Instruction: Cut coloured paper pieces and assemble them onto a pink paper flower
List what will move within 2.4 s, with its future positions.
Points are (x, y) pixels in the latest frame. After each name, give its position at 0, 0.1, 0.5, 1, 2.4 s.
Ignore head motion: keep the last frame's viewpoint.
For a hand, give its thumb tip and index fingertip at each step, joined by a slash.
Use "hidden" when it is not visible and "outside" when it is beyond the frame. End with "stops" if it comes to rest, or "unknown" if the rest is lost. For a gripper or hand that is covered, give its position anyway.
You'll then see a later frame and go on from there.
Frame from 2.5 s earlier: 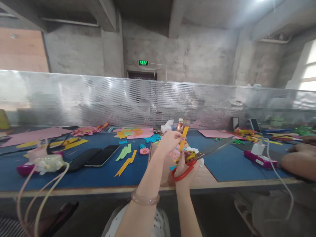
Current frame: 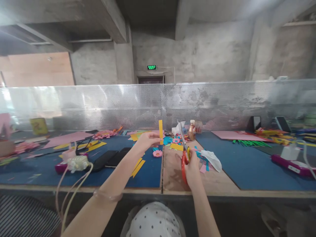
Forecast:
red-handled scissors: (185, 153) (187, 153) (198, 156) (214, 161) (191, 153)
yellow paper strip: (161, 132) (168, 127) (190, 117) (192, 153) (184, 115)
left hand: (162, 140)/(162, 137) (170, 135)/(169, 132) (189, 124)/(190, 122) (186, 152)/(190, 153) (185, 115)/(185, 113)

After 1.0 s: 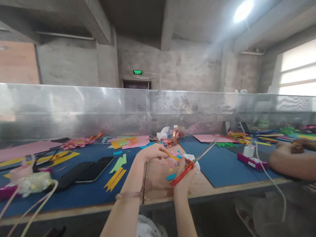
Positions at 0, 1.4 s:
red-handled scissors: (193, 163) (173, 157)
yellow paper strip: (173, 157) (166, 121)
left hand: (168, 156)/(172, 157) (167, 121)/(167, 119)
right hand: (183, 158)/(188, 160) (166, 158)/(166, 165)

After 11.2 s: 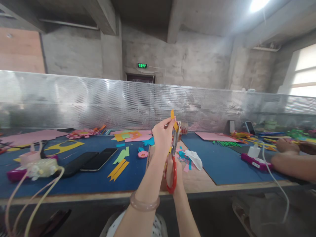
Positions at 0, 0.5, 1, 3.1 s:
red-handled scissors: (174, 153) (171, 155) (183, 155) hidden
yellow paper strip: (173, 120) (168, 118) (177, 133) (119, 169)
left hand: (175, 120)/(176, 117) (168, 117)/(169, 114) (179, 131)/(180, 132) (125, 159)/(125, 162)
right hand: (168, 153)/(167, 161) (165, 154)/(166, 161) (178, 152)/(174, 157) unknown

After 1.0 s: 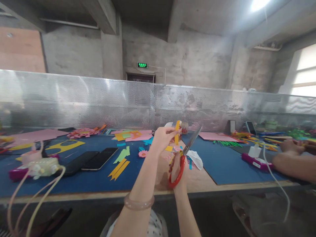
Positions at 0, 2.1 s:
yellow paper strip: (177, 132) (120, 169)
left hand: (179, 131)/(181, 132) (126, 159)/(125, 161)

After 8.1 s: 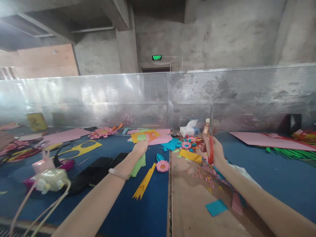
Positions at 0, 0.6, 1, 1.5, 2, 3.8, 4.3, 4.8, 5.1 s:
red-handled scissors: (211, 137) (207, 143) (200, 144) (201, 143) (200, 144) hidden (202, 145) (198, 145) (197, 144)
left hand: (150, 146)/(149, 143) (151, 147)/(151, 144) (152, 147)/(152, 144) (152, 147)/(151, 144) (152, 147)/(152, 144) (149, 145)/(146, 139) (147, 144)/(145, 139) (146, 146)/(148, 136) (148, 146)/(151, 140)
right hand: (203, 135)/(205, 143) (196, 139)/(199, 150) (190, 142)/(195, 151) stops

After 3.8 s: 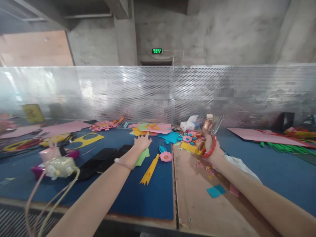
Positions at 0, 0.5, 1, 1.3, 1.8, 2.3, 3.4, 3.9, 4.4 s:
red-handled scissors: hidden (204, 137) (200, 137) (200, 137) (200, 137) (198, 138) stops
blue paper sheet: (171, 138) (171, 138) (171, 138) (171, 138) (171, 138) (171, 138) (159, 125) (158, 124) (158, 133)
left hand: (152, 138)/(148, 132) (149, 137)/(148, 133) (149, 139)/(150, 130) (150, 139)/(153, 133) (157, 138)/(155, 140) (164, 148)/(162, 146) (155, 124)/(157, 125) (152, 120)/(152, 116) (154, 135)/(154, 137)

